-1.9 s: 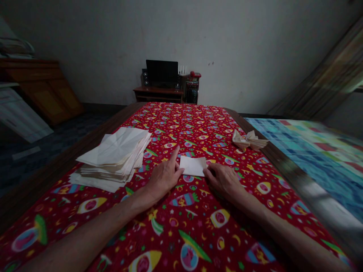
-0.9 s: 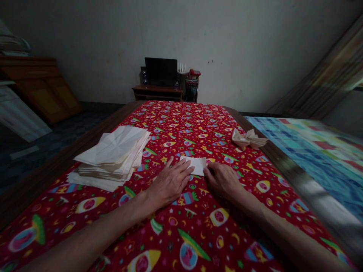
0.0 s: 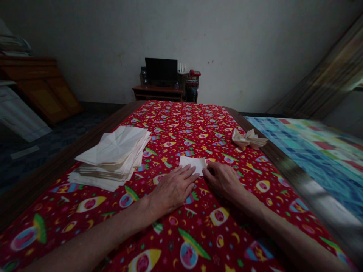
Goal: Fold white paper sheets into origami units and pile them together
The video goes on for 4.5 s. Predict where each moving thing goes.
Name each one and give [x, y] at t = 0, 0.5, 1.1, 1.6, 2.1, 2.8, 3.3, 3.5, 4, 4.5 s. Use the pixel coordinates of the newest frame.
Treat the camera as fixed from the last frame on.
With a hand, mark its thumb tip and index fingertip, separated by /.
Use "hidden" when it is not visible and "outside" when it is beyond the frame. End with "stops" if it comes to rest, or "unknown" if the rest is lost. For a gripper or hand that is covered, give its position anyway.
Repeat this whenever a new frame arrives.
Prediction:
left hand: [193, 185]/[200, 175] [194, 185]/[198, 176] [180, 184]/[185, 175] [194, 181]/[195, 167] [187, 175]/[188, 162] [182, 173]/[185, 168] [182, 171]/[181, 170] [181, 170]/[184, 158] [183, 169]/[183, 147] [188, 178]/[192, 177]
right hand: [206, 169]/[209, 173] [198, 196]/[191, 175] [205, 195]/[200, 175] [197, 186]/[194, 168] [202, 178]/[201, 163] [207, 178]/[202, 176] [204, 168]/[206, 166] [207, 166]/[207, 168] [213, 166]/[211, 168] [204, 185]/[200, 183]

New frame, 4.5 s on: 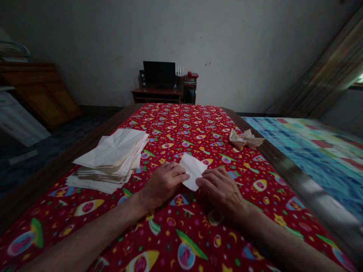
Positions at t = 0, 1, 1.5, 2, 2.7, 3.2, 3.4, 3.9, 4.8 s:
left hand: [185, 179]/[190, 178] [190, 187]/[191, 186] [186, 178]/[181, 184] [185, 177]/[180, 181] [189, 186]/[198, 181] [186, 189]/[198, 181] [186, 188]/[198, 180] [178, 192]/[193, 183] [170, 185]/[183, 182]
right hand: [202, 185]/[198, 184] [203, 184]/[201, 185] [203, 178]/[204, 181] [203, 177]/[206, 181] [203, 176]/[206, 181] [213, 172]/[209, 172] [202, 189]/[200, 185] [204, 187]/[203, 185] [204, 187]/[203, 186]

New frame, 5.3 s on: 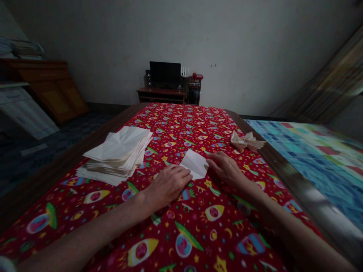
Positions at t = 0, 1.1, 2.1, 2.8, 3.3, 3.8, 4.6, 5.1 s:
folded white paper sheet: [194, 165] [198, 175] [194, 169] [194, 169] [193, 168] [193, 169] [196, 170] [196, 169]
left hand: [188, 183]/[192, 181] [183, 184]/[193, 179] [181, 184]/[193, 179] [181, 185]/[195, 177] [182, 188]/[195, 180] [180, 191]/[195, 182] stops
right hand: [208, 161]/[206, 160] [213, 192]/[204, 184] [203, 183]/[196, 186] [199, 172]/[206, 179] [200, 173]/[205, 176] [200, 173]/[204, 175] [207, 202]/[199, 185] [202, 197]/[195, 182]

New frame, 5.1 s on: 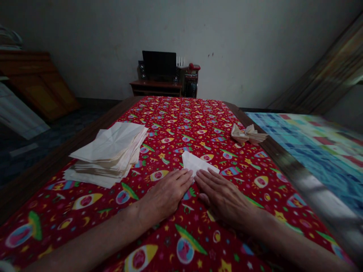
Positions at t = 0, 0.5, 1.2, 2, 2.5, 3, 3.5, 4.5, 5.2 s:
left hand: [180, 190]/[195, 180] [185, 180]/[194, 182] [190, 162]/[194, 152] [190, 162]/[194, 156] [190, 163]/[192, 157] [189, 162]/[193, 156] [188, 161]/[192, 154] [192, 159]/[192, 162] [200, 167]/[196, 161]
right hand: [203, 195]/[196, 180] [203, 179]/[207, 182] [209, 174]/[213, 169] [209, 174]/[214, 172] [210, 175]/[215, 172] [210, 175]/[217, 175] [210, 175]/[215, 173] [210, 172]/[212, 179] [209, 171]/[212, 176]

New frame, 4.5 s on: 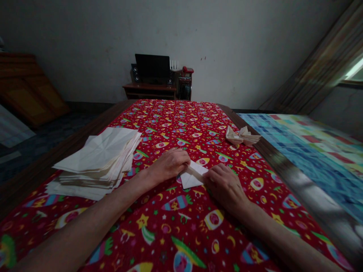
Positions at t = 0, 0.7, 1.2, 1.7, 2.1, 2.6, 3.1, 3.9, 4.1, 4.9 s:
folded white paper sheet: [193, 175] [194, 175] [193, 175] [192, 173] [192, 173] [193, 170] [194, 173] [194, 173] [193, 173] [198, 162]
left hand: [187, 164]/[188, 167] [196, 172]/[192, 166] [189, 167]/[189, 169] [182, 174]/[190, 171] [172, 167]/[183, 164] [192, 193]/[201, 176] [181, 181]/[186, 168] [185, 168]/[186, 154] [185, 169]/[186, 156] [184, 160]/[189, 159]
right hand: [206, 176]/[208, 183] [205, 175]/[208, 181] [205, 178]/[208, 183] [206, 186]/[203, 184] [206, 187]/[202, 183] [205, 189]/[203, 186] [208, 186]/[209, 189] [207, 179]/[211, 175] [206, 180]/[209, 170] [213, 164]/[211, 167]

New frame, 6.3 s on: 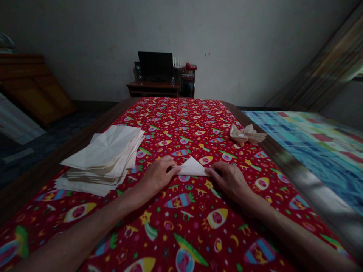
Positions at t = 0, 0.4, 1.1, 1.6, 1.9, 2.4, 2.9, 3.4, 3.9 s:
left hand: [180, 167]/[175, 173] [179, 166]/[174, 170] [182, 180]/[196, 171] [180, 186]/[200, 173] [186, 188]/[199, 172] [194, 191]/[199, 175] [174, 188]/[184, 173] [167, 177]/[174, 169] [166, 176]/[173, 169]
right hand: [207, 170]/[211, 176] [207, 170]/[213, 176] [207, 168]/[211, 173] [207, 168]/[211, 173] [207, 168]/[211, 174] [199, 186]/[189, 174] [211, 194]/[202, 177] [208, 180]/[204, 183] [195, 177]/[195, 179]

